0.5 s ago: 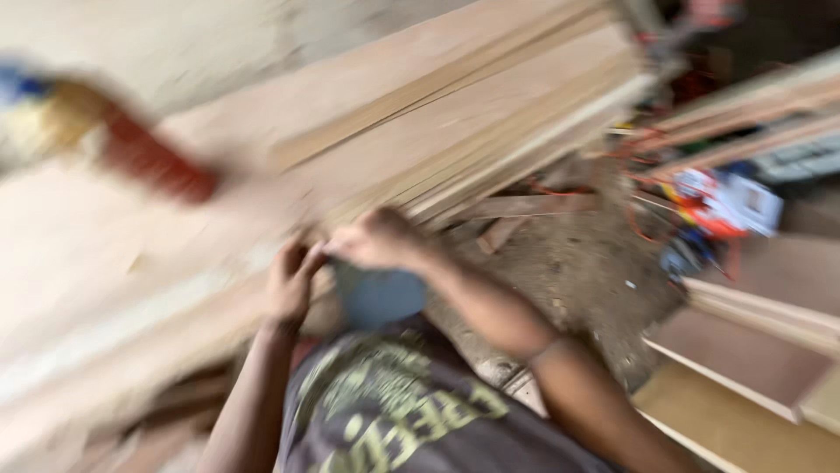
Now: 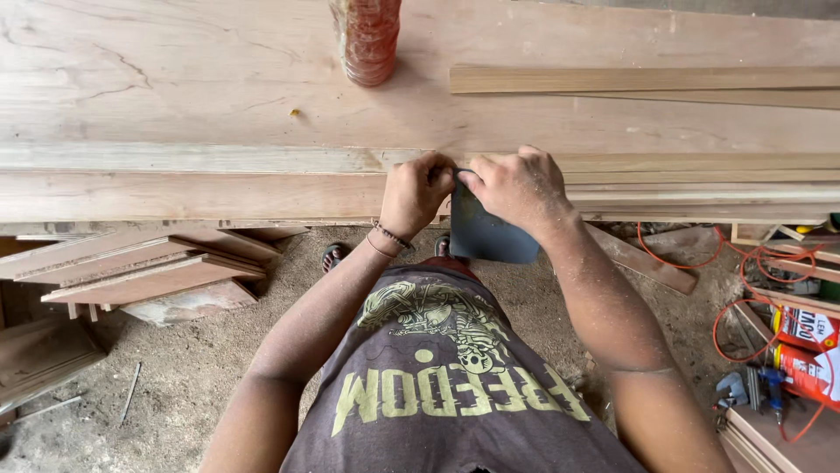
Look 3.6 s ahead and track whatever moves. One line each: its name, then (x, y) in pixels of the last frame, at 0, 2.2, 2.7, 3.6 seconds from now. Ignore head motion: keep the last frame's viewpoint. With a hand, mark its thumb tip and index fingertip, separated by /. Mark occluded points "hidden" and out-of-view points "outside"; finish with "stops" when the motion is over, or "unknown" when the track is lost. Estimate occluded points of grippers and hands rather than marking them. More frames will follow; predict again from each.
dark flat scraper sheet: (491, 223) (481, 262) (492, 260) (488, 237)
left hand: (450, 173)/(452, 168) (470, 209)/(468, 219) (499, 204)/(488, 213) (476, 195)/(469, 199)
right hand: (465, 176)/(481, 172) (504, 221)/(493, 212) (514, 207)/(507, 199) (485, 178)/(499, 201)

